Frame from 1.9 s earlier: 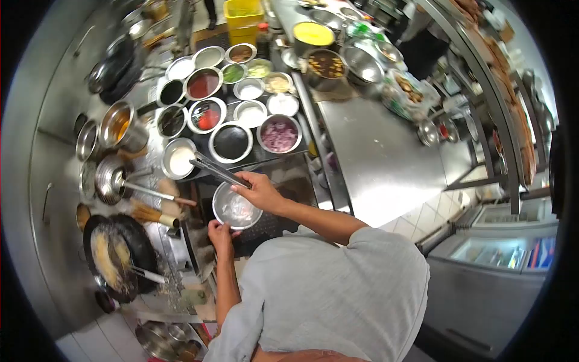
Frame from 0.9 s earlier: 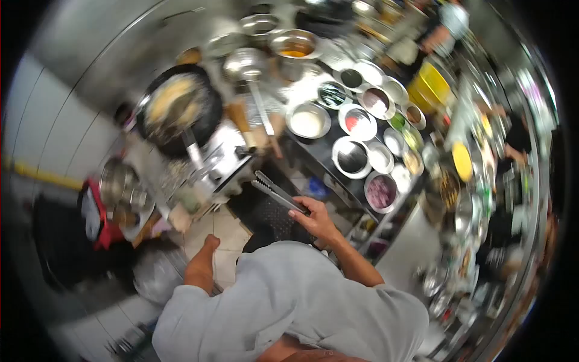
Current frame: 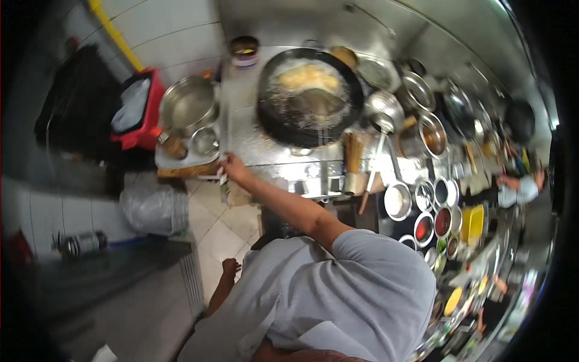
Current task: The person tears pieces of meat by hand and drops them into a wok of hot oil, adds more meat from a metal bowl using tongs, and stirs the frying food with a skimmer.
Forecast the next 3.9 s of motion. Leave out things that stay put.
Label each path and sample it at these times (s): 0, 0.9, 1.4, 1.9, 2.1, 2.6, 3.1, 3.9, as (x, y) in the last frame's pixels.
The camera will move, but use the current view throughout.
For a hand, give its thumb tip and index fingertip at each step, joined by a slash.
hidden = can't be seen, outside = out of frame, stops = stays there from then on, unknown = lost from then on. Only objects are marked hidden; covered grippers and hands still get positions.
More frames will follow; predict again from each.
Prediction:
metal tongs: (223, 178) (224, 163) stops
long-handled metal ladle: (376, 158) (387, 143) (400, 60) (392, 91) (397, 91) (400, 103) (378, 148) (390, 152)
left hand: (236, 258)/(237, 258) (252, 236)/(252, 235) (265, 256)/(261, 258) (271, 262)/(268, 265) (267, 259)/(264, 262) (259, 247)/(258, 250) stops
right hand: (221, 162)/(222, 159) (371, 187)/(369, 192) (397, 82)/(397, 85) (395, 98)/(396, 100) (402, 96)/(405, 101) (393, 138)/(396, 130) (357, 193)/(371, 181) (312, 168)/(315, 166)

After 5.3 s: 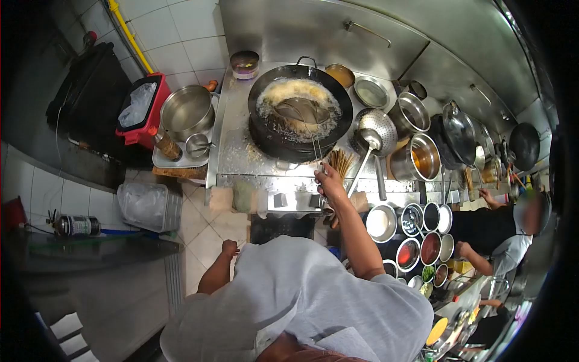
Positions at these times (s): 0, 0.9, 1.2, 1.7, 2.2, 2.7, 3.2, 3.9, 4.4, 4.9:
wire mesh skimmer: (302, 110) (302, 128) (295, 116) (291, 117) (294, 124) (336, 78) (323, 88) (306, 97) (316, 79) (293, 78)
batch of battered meat pieces: (298, 91) (289, 100) (292, 97) (294, 99) (297, 97) (299, 110) (298, 111) (290, 113) (293, 112) (297, 112)
left hand: (237, 246)/(236, 248) (239, 251)/(239, 253) (239, 249)/(240, 252) (237, 252)/(238, 256) (237, 250)/(237, 251) (238, 253)/(237, 254) (237, 261)/(235, 262) stops
right hand: (316, 172)/(320, 165) (336, 193)/(336, 185) (325, 177)/(324, 175) (321, 181)/(321, 174) (336, 194)/(338, 182) (375, 149)/(374, 144) (373, 133)/(369, 129) (345, 152)/(344, 150) (341, 142)/(339, 140) (323, 143)/(322, 135)

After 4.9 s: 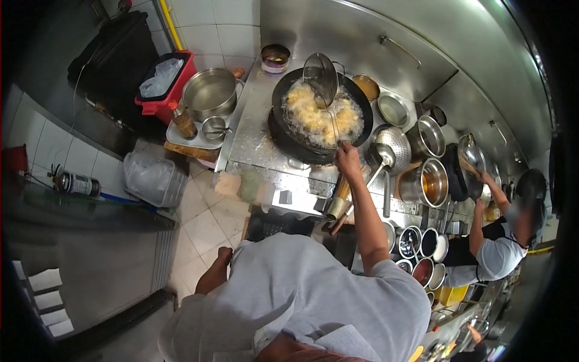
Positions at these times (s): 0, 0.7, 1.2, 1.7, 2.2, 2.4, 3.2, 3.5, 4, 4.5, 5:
wire mesh skimmer: (320, 81) (359, 88) (347, 115) (320, 109) (337, 112) (344, 112) (354, 100) (317, 83) (309, 81) (324, 98) (351, 92)
batch of battered meat pieces: (319, 114) (317, 109) (316, 112) (308, 106) (315, 108) (319, 109) (314, 110) (311, 112) (310, 110) (312, 114) (318, 107)
left hand: (231, 250)/(230, 252) (233, 241)/(234, 242) (234, 242)/(235, 244) (234, 248)/(231, 247) (234, 247)/(233, 247) (234, 247)/(233, 246) (234, 246)/(233, 247) (234, 246)/(233, 245) (232, 250)/(230, 250) (232, 242)/(231, 243) (236, 239)/(237, 242)
right hand: (339, 149)/(340, 141) (368, 167)/(369, 159) (368, 177)/(366, 173) (344, 169)/(344, 169) (354, 177)/(353, 174) (357, 177)/(357, 175) (366, 177)/(366, 171) (348, 167)/(350, 156) (341, 161)/(343, 149) (350, 178)/(352, 166) (369, 174)/(371, 166)

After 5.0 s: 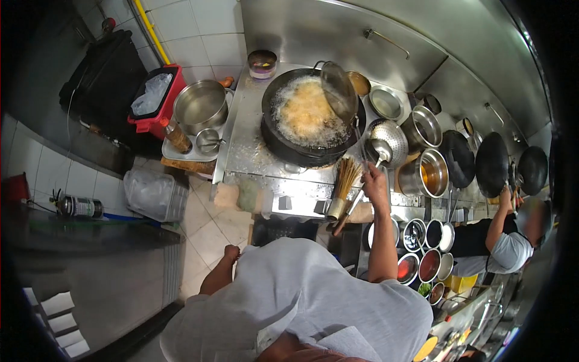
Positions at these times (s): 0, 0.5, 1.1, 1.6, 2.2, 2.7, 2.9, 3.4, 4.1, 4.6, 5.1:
wire mesh skimmer: (339, 91) (339, 95) (312, 113) (332, 108) (340, 103) (333, 89) (305, 106) (312, 97) (365, 94) (434, 125) (429, 123)
left hand: (240, 248)/(242, 251) (240, 254)/(239, 253) (239, 256)/(237, 255) (238, 255)/(237, 253) (239, 250)/(238, 252) (240, 252)/(239, 252) (239, 254)/(238, 253) (237, 253)/(236, 253) (236, 251)/(237, 251) (249, 232)/(249, 232) (276, 222)/(271, 219)
right hand: (365, 173)/(366, 164) (371, 154)/(367, 151) (352, 172)/(352, 169) (357, 174)/(357, 170) (362, 171)/(359, 165) (361, 179)/(362, 168) (343, 184)/(342, 174) (339, 173)/(342, 161) (362, 178)/(360, 170) (424, 161)/(419, 160) (316, 236)/(316, 235)

